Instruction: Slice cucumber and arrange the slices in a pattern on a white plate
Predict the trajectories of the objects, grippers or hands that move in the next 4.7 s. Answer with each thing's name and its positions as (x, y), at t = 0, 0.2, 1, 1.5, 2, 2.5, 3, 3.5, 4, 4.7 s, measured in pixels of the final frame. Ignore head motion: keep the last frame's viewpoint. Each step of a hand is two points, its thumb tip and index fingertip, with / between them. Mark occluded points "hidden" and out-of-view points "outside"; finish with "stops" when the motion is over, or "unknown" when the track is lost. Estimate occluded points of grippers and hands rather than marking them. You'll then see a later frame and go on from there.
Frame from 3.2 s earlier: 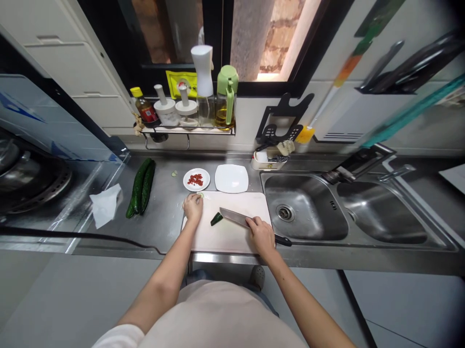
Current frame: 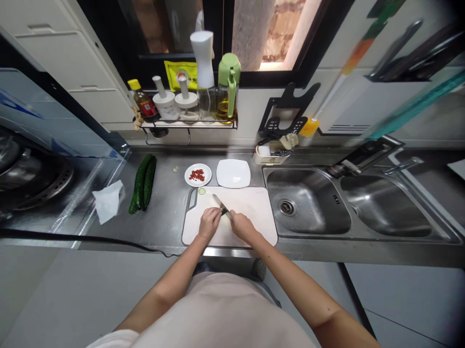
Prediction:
kitchen knife with black handle: (227, 213) (228, 214) (226, 213) (232, 219) (229, 217) (227, 215) (230, 218) (227, 215) (225, 213) (233, 222)
right hand: (234, 219)/(231, 216) (235, 221)/(232, 218) (234, 219)/(229, 216) (238, 226)/(234, 223) (236, 223)/(232, 221) (234, 222)/(230, 219) (237, 226)/(233, 223) (234, 223)/(230, 219) (233, 222)/(228, 218) (241, 232)/(236, 228)

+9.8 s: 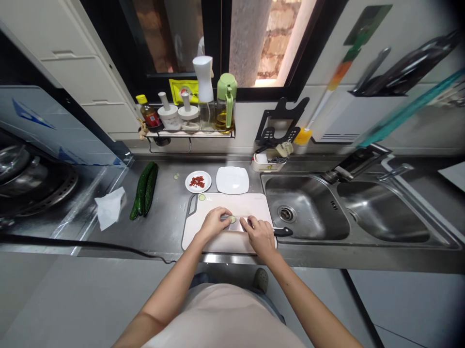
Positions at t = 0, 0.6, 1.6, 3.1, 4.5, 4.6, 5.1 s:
kitchen knife with black handle: (251, 226) (253, 224) (252, 222) (252, 220) (239, 219) (238, 220) (232, 221)
thin cucumber slice: (232, 219) (217, 206) (203, 197) stops
left hand: (232, 218)/(232, 216) (216, 206)/(215, 206) (202, 198)/(202, 195) (203, 202)/(204, 199) (219, 219)/(222, 215) stops
right hand: (248, 226)/(241, 219) (257, 227)/(250, 218) (256, 228)/(250, 220) (254, 224)/(249, 218) (241, 224)/(241, 226) (240, 225)/(240, 227) (236, 227)/(235, 227)

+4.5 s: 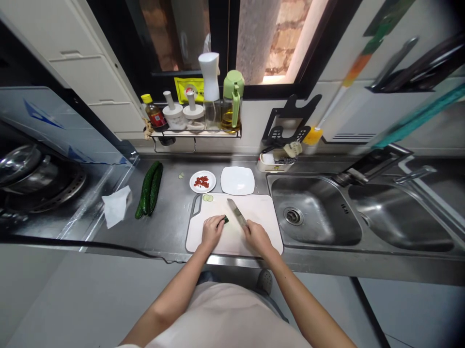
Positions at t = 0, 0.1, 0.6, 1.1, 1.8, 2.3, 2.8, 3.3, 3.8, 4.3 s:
kitchen knife with black handle: (243, 221) (242, 223) (236, 223) (236, 225) (239, 231) (238, 230) (233, 222) (236, 227) (235, 227) (233, 223)
right hand: (246, 227)/(246, 229) (244, 227)/(244, 230) (241, 229)/(240, 230) (242, 232)/(239, 232) (247, 241)/(243, 239) (246, 239)/(242, 238) (241, 231)/(236, 231) (243, 236)/(239, 235) (242, 236)/(238, 235) (240, 233)/(235, 231)

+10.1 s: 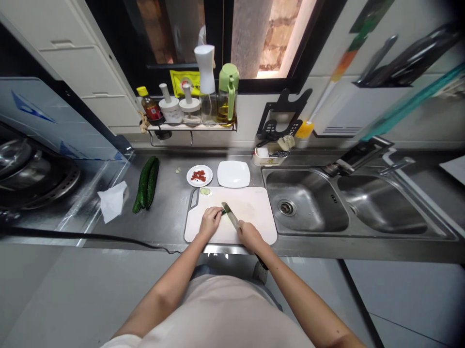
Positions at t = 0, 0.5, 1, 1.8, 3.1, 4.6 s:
kitchen knife with black handle: (236, 222) (236, 219) (243, 217) (246, 219) (252, 219) (241, 217)
thin cucumber slice: (232, 216) (230, 212) (228, 209) (221, 208) (209, 191) (210, 193)
left hand: (220, 212)/(223, 209) (218, 212)/(221, 208) (211, 204)/(209, 202) (227, 212)/(223, 209) (207, 192)/(208, 190) (221, 216)/(222, 210)
right hand: (241, 229)/(239, 228) (244, 224)/(240, 224) (246, 220)/(239, 212) (245, 220)/(238, 213) (255, 223)/(249, 215) (242, 221)/(242, 224)

